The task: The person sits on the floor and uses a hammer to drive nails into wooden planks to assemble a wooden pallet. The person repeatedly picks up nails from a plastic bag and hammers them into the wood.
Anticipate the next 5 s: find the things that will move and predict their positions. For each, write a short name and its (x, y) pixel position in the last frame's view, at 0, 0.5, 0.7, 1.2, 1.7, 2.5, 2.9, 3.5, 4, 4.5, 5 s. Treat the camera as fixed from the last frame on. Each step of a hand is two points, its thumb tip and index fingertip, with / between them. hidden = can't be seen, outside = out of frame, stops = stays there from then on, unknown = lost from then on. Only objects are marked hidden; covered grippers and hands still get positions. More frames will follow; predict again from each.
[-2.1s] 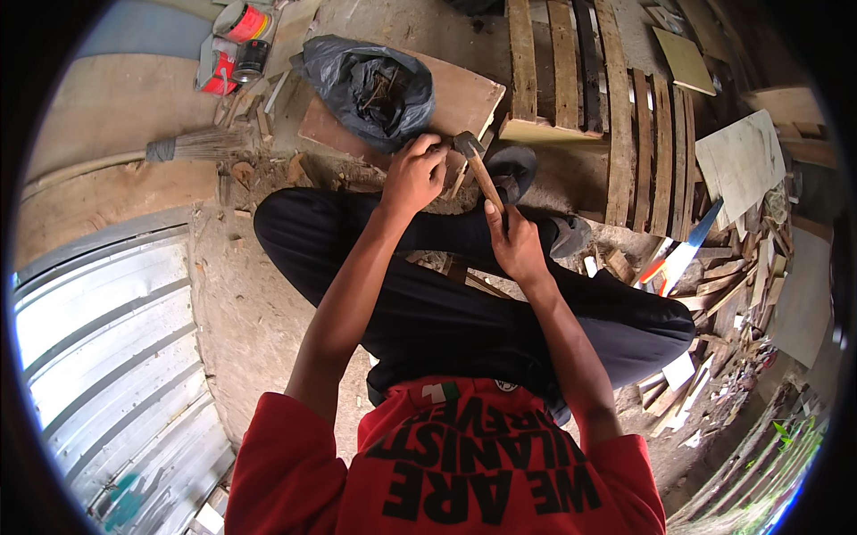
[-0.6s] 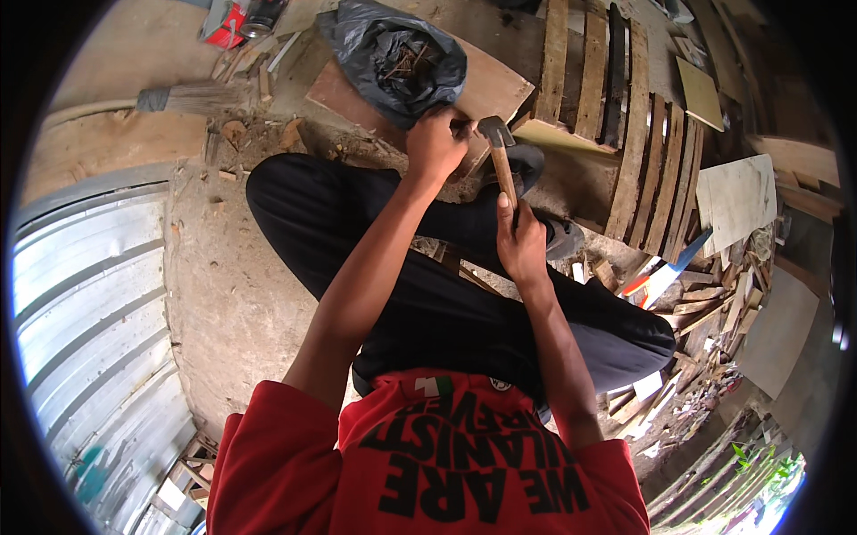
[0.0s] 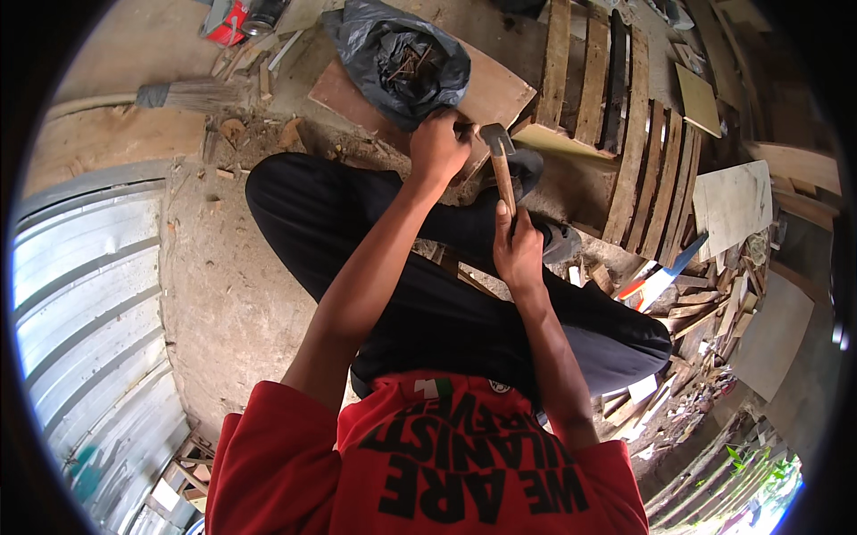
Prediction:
claw hammer with wooden handle: (502, 171) (524, 177) (536, 182) (542, 180) (541, 179) (519, 179) (527, 178) (523, 178) (523, 179) (505, 171) (506, 173)
rusty nail: (467, 127) (469, 130) (469, 133) hidden hidden (479, 137) (481, 137) (484, 135) (484, 134) (482, 139) (476, 144)
left hand: (467, 128)/(464, 120) (465, 129)/(466, 122) (467, 134)/(467, 129) (471, 141)/(471, 135) (467, 146)/(468, 135) (474, 162)/(472, 138) (475, 146)/(473, 136) (475, 139)/(474, 134) (475, 138)/(473, 133) (473, 143)/(472, 137) (473, 153)/(475, 140)
right hand: (499, 204)/(507, 221) (520, 207)/(518, 224) (533, 209)/(524, 227) (539, 206)/(527, 228) (538, 206)/(527, 228) (521, 209)/(511, 228) (526, 208)/(518, 227) (524, 207)/(515, 230) (522, 207)/(514, 226) (505, 201)/(503, 218) (505, 202)/(507, 219)

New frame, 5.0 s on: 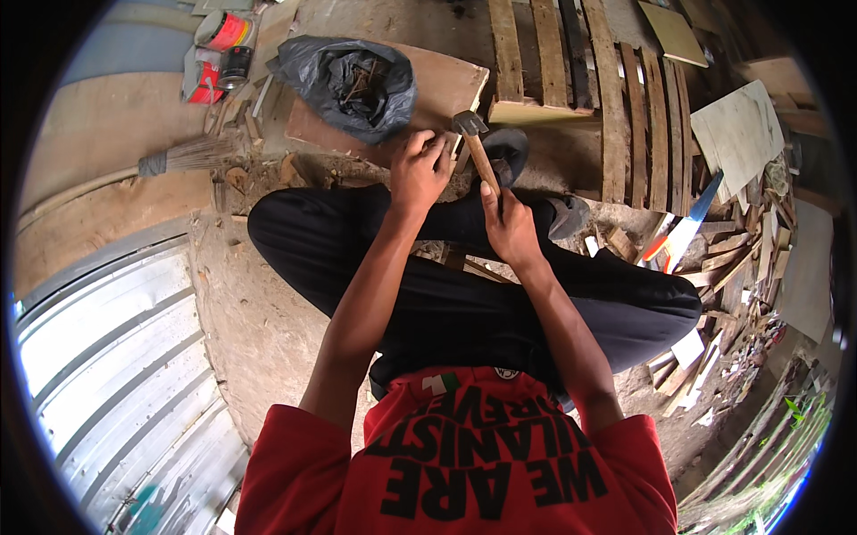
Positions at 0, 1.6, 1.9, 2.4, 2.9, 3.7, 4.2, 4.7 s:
claw hammer with wooden handle: (481, 159) (496, 161) (489, 158) (478, 159) (481, 159) (483, 161) (535, 147) (581, 153)
rusty nail: (447, 139) (450, 135) (450, 132) (447, 134) (448, 133) (449, 137) (450, 133) (472, 130)
left hand: (446, 148)/(445, 135) (447, 155)/(448, 144) (446, 152)/(448, 140) (447, 151)/(447, 142) (449, 149)/(448, 139) (449, 153)/(448, 143) (446, 137)/(439, 134) (469, 129)/(464, 125)
right hand: (485, 188)/(495, 205) (495, 192)/(505, 208) (491, 188)/(501, 204) (485, 191)/(498, 203) (486, 190)/(499, 202) (486, 192)/(497, 204) (533, 177)/(526, 199) (579, 175)/(556, 199)

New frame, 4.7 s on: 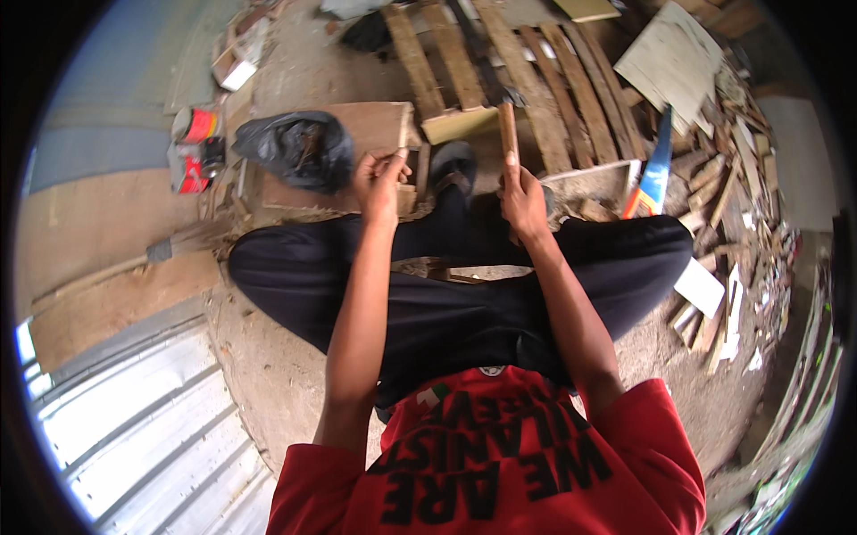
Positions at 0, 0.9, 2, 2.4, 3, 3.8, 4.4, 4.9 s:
claw hammer with wooden handle: (509, 138) (652, 201) (648, 208) (641, 203) (638, 202) (605, 191) (604, 190) (618, 200)
rusty nail: (404, 152) hidden hidden hidden hidden (595, 165) (595, 166) (602, 168)
left hand: (402, 153)/(397, 151) (578, 151)/(573, 145) (597, 154)/(592, 150) (596, 154)/(592, 151) (597, 162)/(593, 157) stops
right hand: (512, 157)/(504, 188) (644, 212)/(620, 226) (642, 214)/(618, 226) (635, 210)/(612, 222) (628, 214)/(607, 228) (600, 206)/(583, 226) (599, 207)/(588, 226) (608, 215)/(591, 232)

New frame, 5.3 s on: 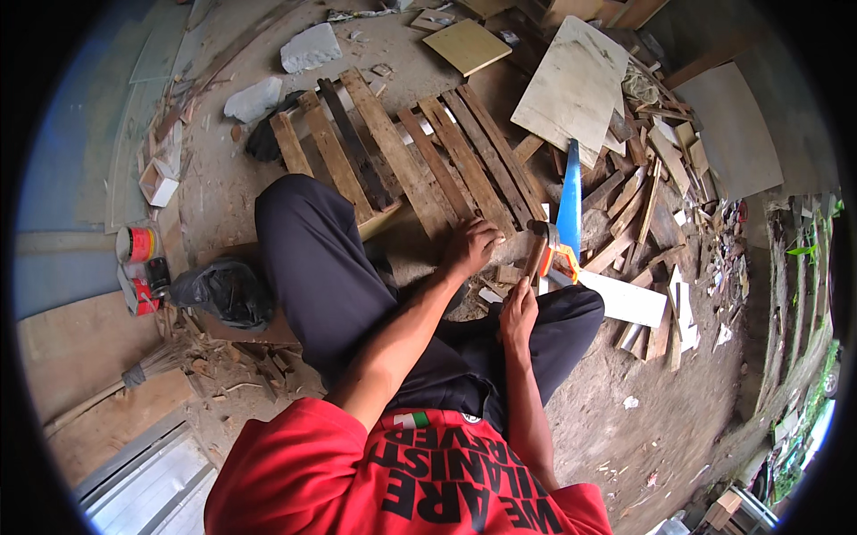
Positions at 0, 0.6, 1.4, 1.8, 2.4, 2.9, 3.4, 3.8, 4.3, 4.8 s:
claw hammer with wooden handle: (534, 259) (532, 255) (523, 260) (509, 261) (509, 262) (510, 263) (515, 265) stops
left hand: (499, 241)/(499, 236) (493, 220)/(489, 217) (498, 237)/(495, 233) (495, 240)/(494, 237) (496, 239)/(496, 235) (495, 240)/(496, 236) (495, 240)/(496, 235) (490, 231)/(495, 229) (487, 222)/(491, 198) (489, 224)/(493, 203)
right hand: (524, 279)/(511, 296) (521, 273)/(507, 289) (517, 279)/(505, 294) (506, 283)/(501, 298) (504, 285)/(500, 300) (504, 284)/(500, 299) (508, 286)/(503, 299) stops

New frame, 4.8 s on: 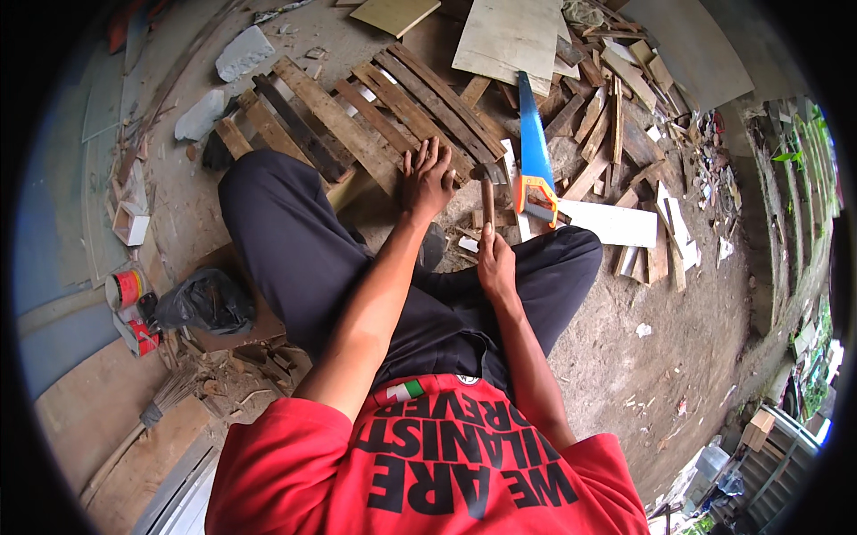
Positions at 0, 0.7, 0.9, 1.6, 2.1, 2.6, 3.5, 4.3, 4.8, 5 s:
left hand: (450, 171)/(450, 149) (465, 181)/(458, 177) (442, 152)/(444, 156) (466, 177)/(461, 174) (464, 180)/(461, 176) (464, 183)/(461, 179) (464, 184)/(460, 182) (463, 184)/(461, 182) (464, 186)/(460, 179) (462, 189)/(457, 175)

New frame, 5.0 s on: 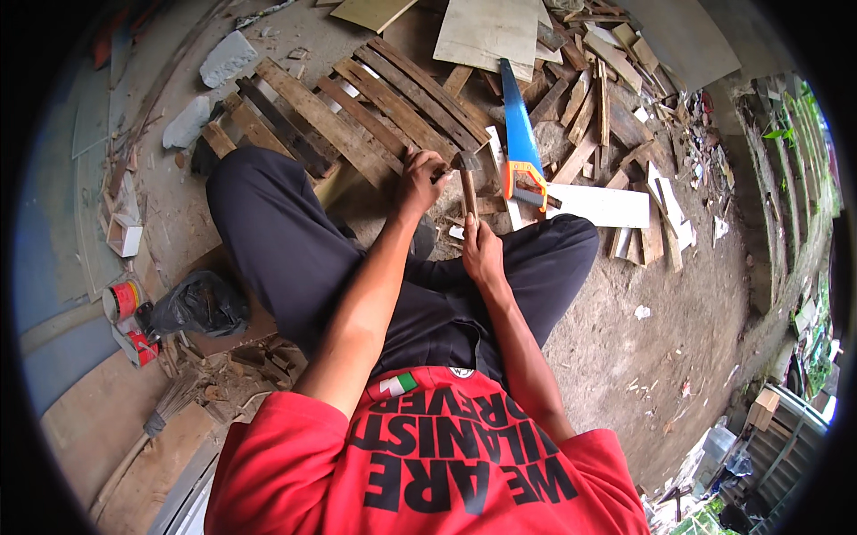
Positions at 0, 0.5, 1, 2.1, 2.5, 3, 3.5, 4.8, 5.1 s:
claw hammer with wooden handle: (469, 193) (465, 190) (475, 188) (484, 190) (470, 193) (476, 192) (481, 190) (483, 193) (492, 188)

